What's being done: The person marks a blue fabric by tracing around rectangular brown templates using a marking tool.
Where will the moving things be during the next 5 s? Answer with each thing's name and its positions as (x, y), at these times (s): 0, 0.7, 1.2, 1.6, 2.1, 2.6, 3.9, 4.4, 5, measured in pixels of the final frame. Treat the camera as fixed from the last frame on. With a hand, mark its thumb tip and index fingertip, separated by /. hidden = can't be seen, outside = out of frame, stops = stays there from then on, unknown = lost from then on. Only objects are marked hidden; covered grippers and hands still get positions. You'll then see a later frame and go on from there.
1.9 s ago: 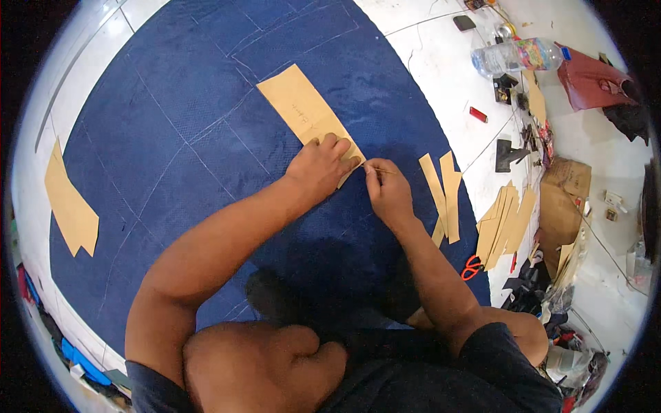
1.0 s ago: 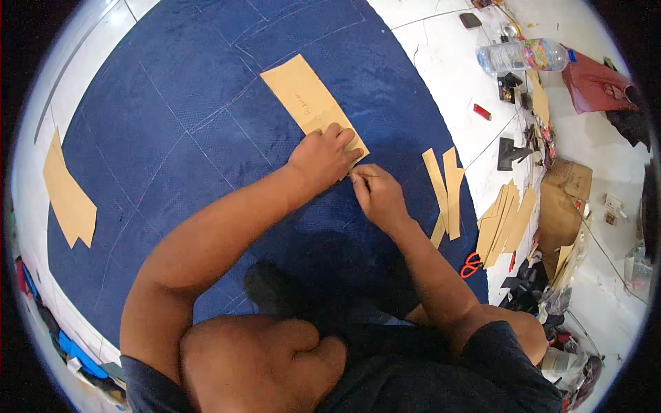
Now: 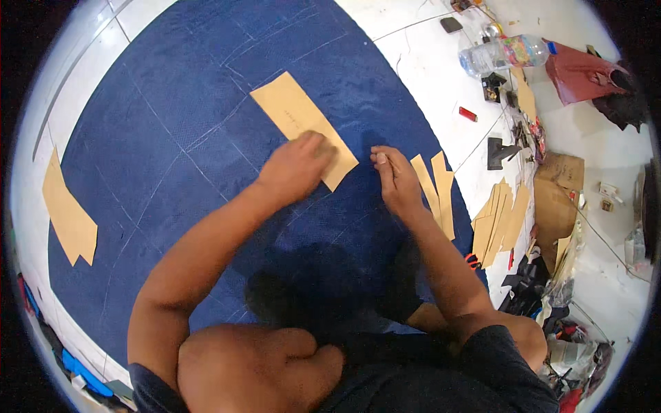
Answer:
wide rectangular brown template: (306, 127) (273, 138) (293, 124) (328, 113) (329, 109) stops
thin yellow marking tool: hidden hidden (344, 146) (366, 144) (370, 148) (370, 116) (338, 88) (372, 149) (372, 150)
left hand: (319, 172)/(337, 150) (235, 168)/(239, 143) (317, 156)/(295, 134) (315, 120)/(295, 99) (315, 113)/(293, 85) stops
right hand: (378, 154)/(375, 150) (435, 106)/(426, 98) (340, 157)/(337, 144) (355, 153)/(351, 135) (358, 154)/(355, 138) (355, 128)/(351, 112) (334, 107)/(327, 88) (359, 155)/(356, 142) (359, 157)/(357, 143)

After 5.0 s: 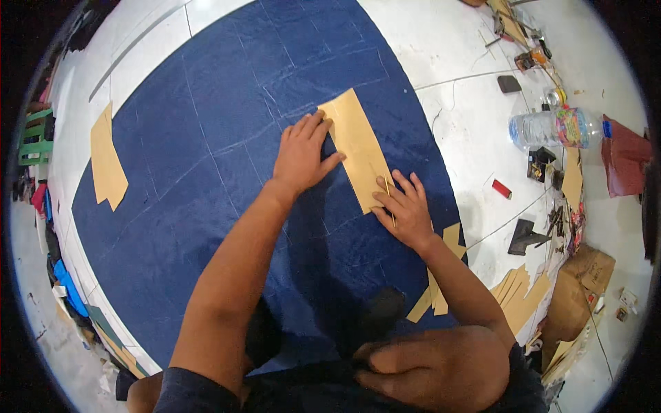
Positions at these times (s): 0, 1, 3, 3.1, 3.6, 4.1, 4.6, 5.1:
left hand: (341, 151)/(327, 116) (348, 154)/(345, 114) (340, 155)/(352, 106) stops

